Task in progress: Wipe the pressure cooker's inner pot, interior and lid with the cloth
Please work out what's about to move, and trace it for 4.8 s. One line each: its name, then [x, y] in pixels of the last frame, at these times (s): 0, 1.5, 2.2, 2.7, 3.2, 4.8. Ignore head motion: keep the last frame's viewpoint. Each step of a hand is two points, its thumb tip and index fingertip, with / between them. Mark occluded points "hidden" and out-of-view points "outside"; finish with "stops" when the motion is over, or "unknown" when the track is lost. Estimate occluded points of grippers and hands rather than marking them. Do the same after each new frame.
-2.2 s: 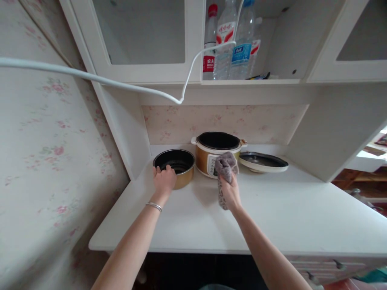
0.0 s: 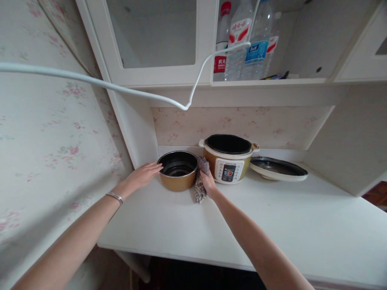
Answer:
gold inner pot with black lining: [178, 170] [181, 166] [178, 167] [168, 161] stops
grey-brown patterned cloth: [201, 177] [200, 180] [197, 180] [187, 185] [200, 170] [230, 138]
left hand: [160, 173]/[166, 168] [187, 176]/[191, 171] [176, 175]/[175, 175] [190, 175]/[186, 168] [200, 156]/[198, 155] [229, 140]/[230, 140]
right hand: [201, 170]/[203, 164] [197, 175]/[199, 170] [193, 176]/[197, 170] [189, 174]/[187, 170] [229, 171]/[216, 176] [236, 195]/[232, 200]

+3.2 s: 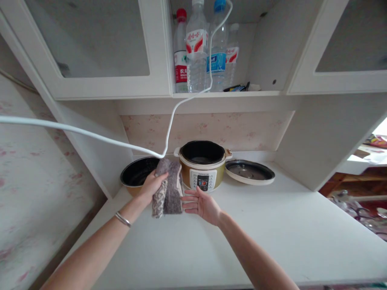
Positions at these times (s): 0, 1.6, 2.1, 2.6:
grey-brown patterned cloth: [169, 186] [204, 146] [207, 149] [212, 153]
left hand: [168, 172]/[167, 170] [204, 148]/[204, 148] unknown
right hand: [197, 186]/[185, 192] [207, 208]/[204, 213] [210, 205]/[206, 208] [210, 193]/[219, 185]

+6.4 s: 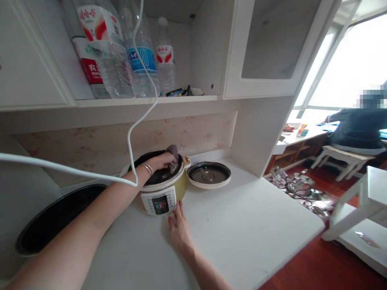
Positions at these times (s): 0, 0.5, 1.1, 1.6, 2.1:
grey-brown patterned cloth: [171, 160] [154, 176] [123, 204] [124, 251] [120, 257]
right hand: [171, 218]/[177, 199] [172, 221]/[177, 202] [173, 223]/[174, 209] [171, 227]/[166, 225] [170, 231]/[163, 231]

